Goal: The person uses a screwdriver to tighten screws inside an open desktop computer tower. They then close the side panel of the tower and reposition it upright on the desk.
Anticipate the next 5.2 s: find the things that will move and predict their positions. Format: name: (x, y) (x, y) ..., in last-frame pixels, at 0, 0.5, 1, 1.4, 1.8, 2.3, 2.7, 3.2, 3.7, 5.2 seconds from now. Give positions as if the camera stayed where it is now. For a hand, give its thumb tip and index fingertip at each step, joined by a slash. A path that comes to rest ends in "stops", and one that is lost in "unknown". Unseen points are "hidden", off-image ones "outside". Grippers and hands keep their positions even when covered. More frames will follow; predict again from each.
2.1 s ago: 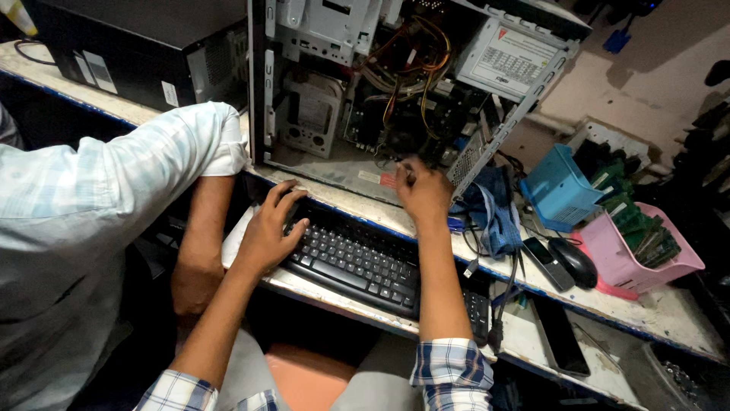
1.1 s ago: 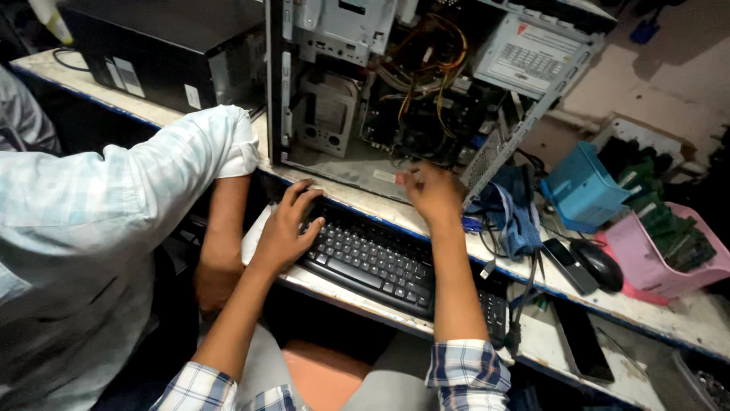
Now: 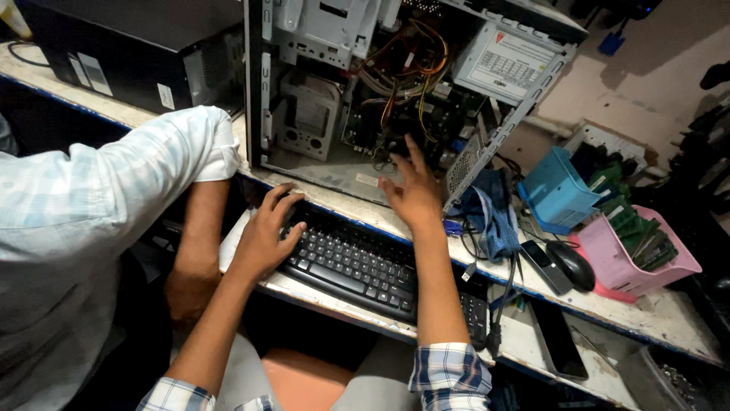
right hand: (383, 182)/(394, 158) (384, 184)/(391, 165) (381, 184)/(387, 166) (393, 174)/(402, 161) (379, 185)/(383, 168) (386, 183)/(394, 167) (392, 175)/(403, 158) (387, 178)/(391, 176) (537, 228)/(540, 228) (578, 197)/(598, 199)

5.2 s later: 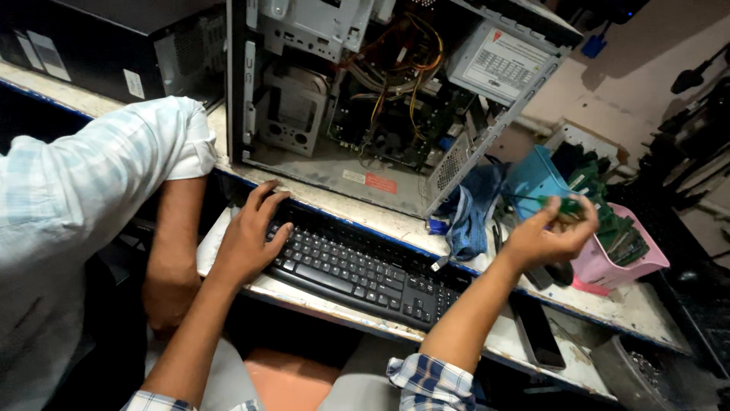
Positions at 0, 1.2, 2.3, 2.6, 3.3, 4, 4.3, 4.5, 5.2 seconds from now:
green-handled screwdriver: (545, 202) (405, 192) (406, 206) (403, 207) (368, 199) (362, 227) (378, 222) (381, 226) (321, 188)
left hand: (288, 227)/(284, 193) (287, 227)/(284, 191) (289, 228)/(285, 193) (286, 227)/(285, 199) (290, 231)/(289, 216) (296, 240)/(293, 220) (291, 238)/(290, 232) (291, 233)/(290, 225) (287, 230)/(284, 213)
right hand: (557, 196)/(576, 197) (397, 189)/(405, 185) (402, 213)/(413, 211) (429, 215)/(445, 211) (389, 215)/(398, 210) (394, 221)/(399, 216) (414, 221)/(421, 215) (410, 239)/(427, 223) (312, 215)/(302, 204)

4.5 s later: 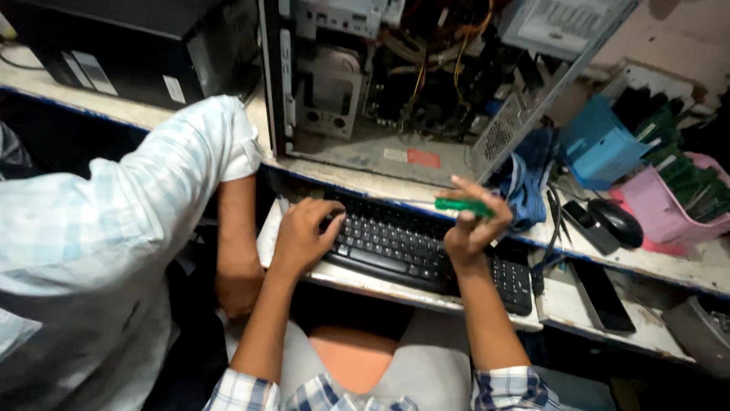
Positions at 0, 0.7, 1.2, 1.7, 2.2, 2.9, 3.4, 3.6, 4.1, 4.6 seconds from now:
green-handled screwdriver: (432, 204) (366, 171) (356, 168) (357, 168) (357, 167) (357, 165) (354, 171) stops
left hand: (341, 218)/(339, 210) (337, 215)/(332, 199) (342, 215)/(335, 199) (343, 216)/(337, 200) (345, 217)/(338, 201) (344, 214)/(336, 201) (358, 200)/(339, 199) (357, 199)/(340, 202) (356, 196)/(338, 206) (354, 207)/(346, 194)
right hand: (465, 215)/(481, 197) (360, 198)/(349, 189) (357, 200)/(345, 192) (357, 201)/(346, 191) (358, 199)/(346, 189) (356, 199)/(344, 188) (360, 191)/(347, 176) (359, 191)/(346, 175) (357, 192)/(345, 173) (364, 191)/(347, 171)

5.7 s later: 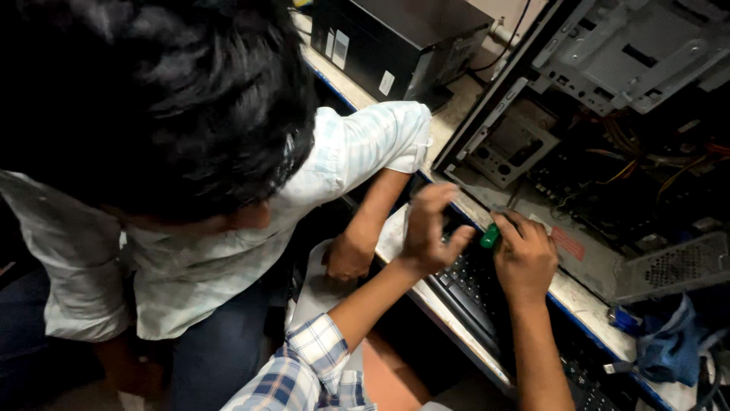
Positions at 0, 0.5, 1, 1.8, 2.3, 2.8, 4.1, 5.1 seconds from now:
left hand: (469, 228)/(451, 197) (487, 259)/(466, 256) (491, 251)/(466, 249) (494, 250)/(475, 243) (495, 254)/(473, 249) (490, 245)/(481, 234) (489, 243)/(473, 235) (483, 236)/(464, 244)
right hand: (504, 234)/(494, 214) (503, 239)/(495, 217) (503, 239)/(497, 215) (500, 235)/(502, 209) (497, 246)/(500, 214) (495, 244)/(495, 218) (490, 241)/(492, 215) (485, 233)/(490, 214)

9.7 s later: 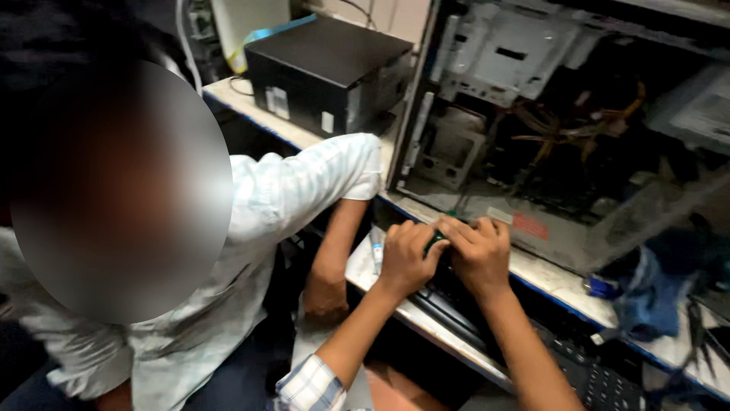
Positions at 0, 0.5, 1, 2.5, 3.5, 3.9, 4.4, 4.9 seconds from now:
green-handled screwdriver: (449, 216) (458, 219) (452, 217) (457, 215) (451, 215) (456, 224) (474, 225) (476, 225)
right hand: (449, 239)/(442, 224) (450, 243)/(444, 230) (451, 246)/(441, 219) (446, 245)/(443, 215) (446, 247)/(442, 215) (447, 249)/(443, 217) (457, 237)/(473, 213) (461, 234)/(475, 216)

